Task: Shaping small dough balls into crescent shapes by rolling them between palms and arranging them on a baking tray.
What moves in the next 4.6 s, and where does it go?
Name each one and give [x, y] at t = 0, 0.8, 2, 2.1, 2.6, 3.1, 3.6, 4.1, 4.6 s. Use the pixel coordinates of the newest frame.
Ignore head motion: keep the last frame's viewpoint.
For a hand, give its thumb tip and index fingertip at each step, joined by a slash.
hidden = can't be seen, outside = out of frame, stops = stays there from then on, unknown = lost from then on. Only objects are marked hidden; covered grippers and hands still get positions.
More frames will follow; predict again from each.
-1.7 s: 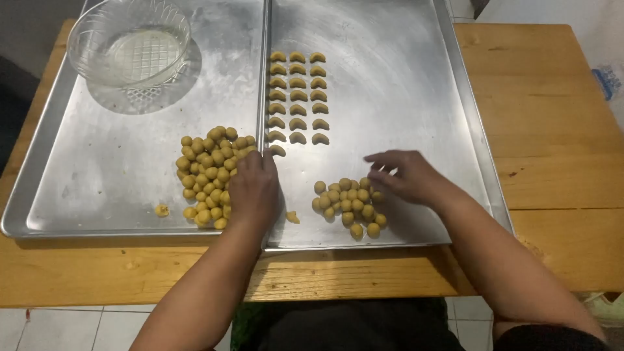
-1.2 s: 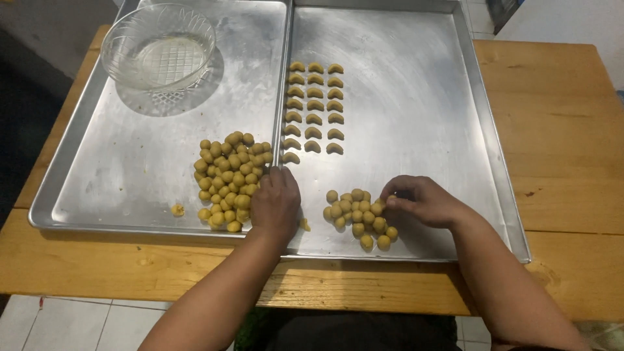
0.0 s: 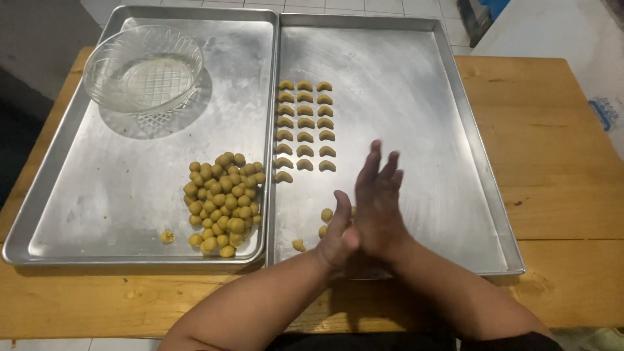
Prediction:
yellow dough piece: hidden hidden [350, 237] [350, 235] [350, 230] [339, 218] [343, 216] [342, 214] [334, 201]
left hand: [315, 185]/[362, 186] [321, 259]/[378, 175] [318, 221]/[374, 166] [315, 187]/[375, 172] [311, 187]/[381, 174] [287, 178]/[341, 159] [330, 181]/[338, 156] [333, 180]/[339, 159] [289, 156]/[298, 144]
right hand: [343, 248]/[373, 157] [346, 275]/[376, 176] [353, 228]/[385, 157] [349, 234]/[379, 162] [339, 241]/[371, 162] [340, 231]/[342, 211] [347, 218]/[344, 209] [345, 217]/[341, 209] [340, 204]/[339, 189]

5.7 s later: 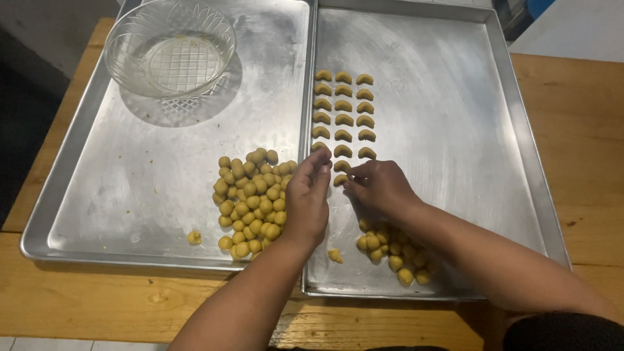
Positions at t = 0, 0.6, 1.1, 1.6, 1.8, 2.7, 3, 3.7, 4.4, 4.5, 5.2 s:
yellow dough piece: [340, 180] [353, 187] stops
yellow dough piece: [365, 224] [363, 224] [396, 216] hidden hidden hidden hidden hidden [402, 247] [412, 252] hidden
left hand: [325, 169]/[324, 149] [344, 177]/[345, 158] [374, 164]/[424, 176] [365, 225]/[440, 183] [362, 227]/[415, 192] [381, 193]/[478, 187] [363, 195]/[446, 201] [405, 225]/[483, 204] [356, 196]/[418, 196] [356, 193]/[431, 190] [362, 188]/[429, 186]
right hand: [347, 187]/[346, 177] [362, 228]/[365, 220] [427, 218]/[418, 214] [384, 221]/[437, 162] [377, 290]/[413, 200] [413, 260]/[444, 173] [384, 316]/[414, 210] [405, 288]/[438, 186] [464, 262]/[449, 171] [444, 259]/[449, 169] [401, 305]/[418, 203]

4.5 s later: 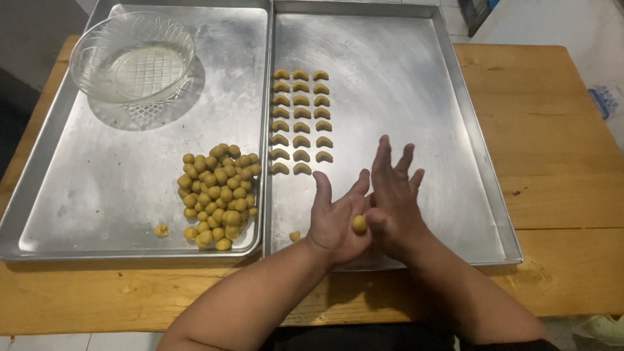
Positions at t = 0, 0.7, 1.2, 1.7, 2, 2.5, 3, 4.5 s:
left hand: [304, 174]/[372, 166] [310, 170]/[375, 165] [318, 161]/[404, 156] [316, 183]/[366, 163] [324, 199]/[382, 158] [330, 195]/[387, 159] [331, 193]/[387, 163] [321, 183]/[386, 162]
right hand: [376, 223]/[385, 145] [346, 271]/[358, 178] [368, 229]/[386, 151] [369, 232]/[401, 150] [340, 223]/[346, 168] [375, 227]/[399, 149] [375, 216]/[405, 144] [343, 247]/[369, 171]

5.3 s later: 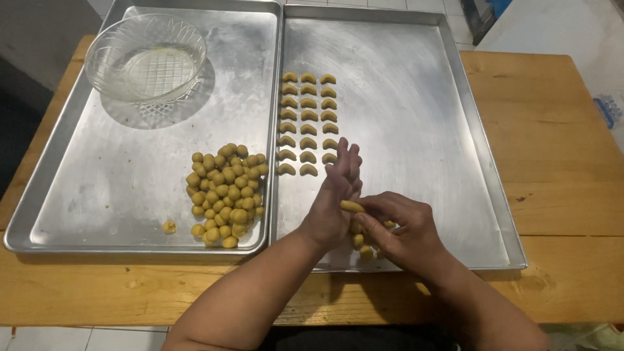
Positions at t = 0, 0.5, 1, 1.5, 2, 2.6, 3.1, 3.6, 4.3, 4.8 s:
yellow dough piece: [352, 207] [353, 201] [354, 174] [327, 171] stops
yellow dough piece: hidden hidden [353, 203] [353, 203] [353, 203] [352, 201] [348, 206] [340, 205] [323, 189] [310, 179]
left hand: [324, 162]/[344, 138] [337, 169]/[344, 150] [280, 128]/[296, 116] [285, 126]/[294, 124] [294, 131]/[301, 126] [322, 152]/[346, 154] [308, 156]/[366, 164] [317, 153]/[368, 162] [329, 153]/[339, 148] [271, 130]/[334, 130]
right hand: [353, 217]/[352, 201] [353, 205]/[352, 196] [353, 175]/[358, 168] [332, 175]/[333, 170] [341, 180]/[344, 176] [352, 205]/[350, 191] [370, 174]/[350, 155] [344, 221]/[337, 194] [336, 196]/[334, 190] [304, 242]/[305, 244]

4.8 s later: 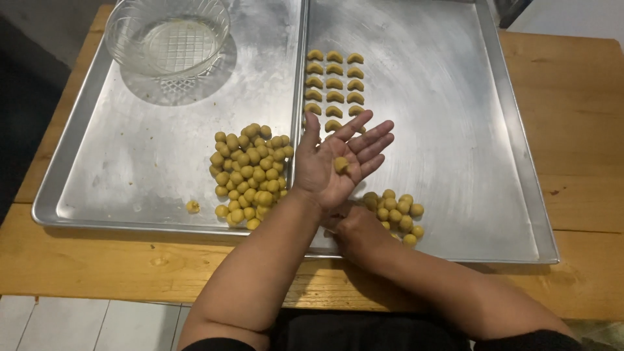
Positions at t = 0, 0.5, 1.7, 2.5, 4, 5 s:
left hand: [303, 112]/[370, 113] [330, 144]/[386, 145] [340, 163]/[403, 168] [348, 160]/[433, 164] [351, 170]/[403, 164] [372, 191]/[430, 151]
right hand: [329, 230]/[330, 231] [350, 245]/[344, 154] [363, 263]/[398, 156] [369, 235]/[413, 141] [377, 284]/[388, 178] [400, 203]/[431, 133]

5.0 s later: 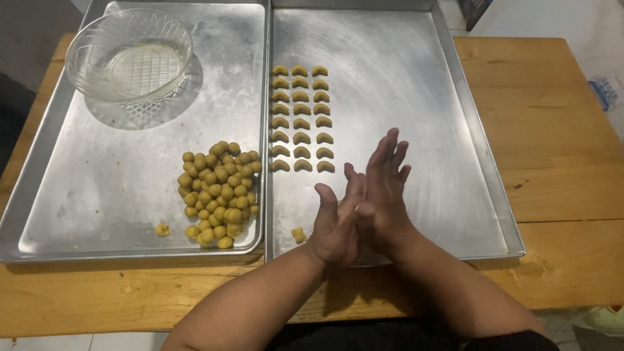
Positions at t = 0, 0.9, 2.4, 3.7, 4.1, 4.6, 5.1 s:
yellow dough piece: hidden hidden [369, 160] [337, 67] stops
left hand: [328, 202]/[384, 159] [307, 174]/[384, 156] [351, 147]/[355, 145] [348, 161]/[348, 141] [350, 163]/[351, 144] [354, 165]/[357, 148] [347, 157]/[353, 138]
right hand: [362, 211]/[389, 140] [353, 213]/[384, 140] [366, 163]/[370, 153] [336, 75]/[340, 67] [338, 75]/[342, 68] [340, 78]/[346, 76] [367, 163]/[364, 158]

